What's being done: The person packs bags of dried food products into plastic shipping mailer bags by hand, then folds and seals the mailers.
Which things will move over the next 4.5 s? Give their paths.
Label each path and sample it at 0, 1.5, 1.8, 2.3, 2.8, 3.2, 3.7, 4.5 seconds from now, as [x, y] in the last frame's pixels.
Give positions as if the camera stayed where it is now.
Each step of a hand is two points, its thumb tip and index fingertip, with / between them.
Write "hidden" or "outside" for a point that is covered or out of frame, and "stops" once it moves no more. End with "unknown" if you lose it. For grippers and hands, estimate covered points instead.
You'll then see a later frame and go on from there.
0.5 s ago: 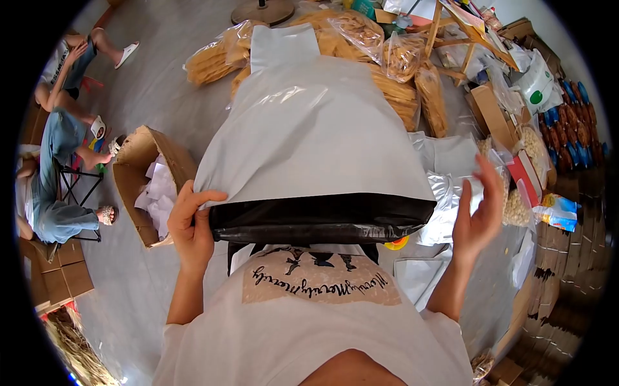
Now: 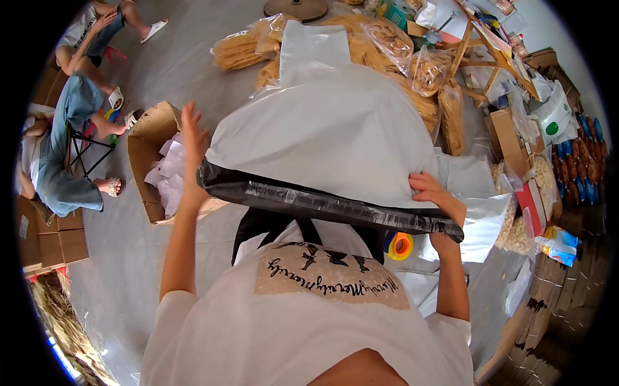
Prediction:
large grey plastic mailer bag: [324, 150] [335, 162] [338, 163] [341, 157] [339, 146] [328, 156] [324, 147] [324, 151]
left hand: [225, 148]/[194, 109] [257, 203]/[254, 204] [266, 196]/[260, 196] [273, 189]/[267, 185] [266, 185]/[258, 185] [264, 184]/[259, 179] [246, 181]/[244, 177] [253, 193]/[233, 188]
right hand: [418, 217]/[417, 196] [408, 220]/[403, 216] [414, 230]/[410, 222] [414, 223]/[410, 223] [407, 212]/[402, 220] [375, 176]/[377, 176] [263, 171]/[268, 173] [278, 162]/[284, 164]

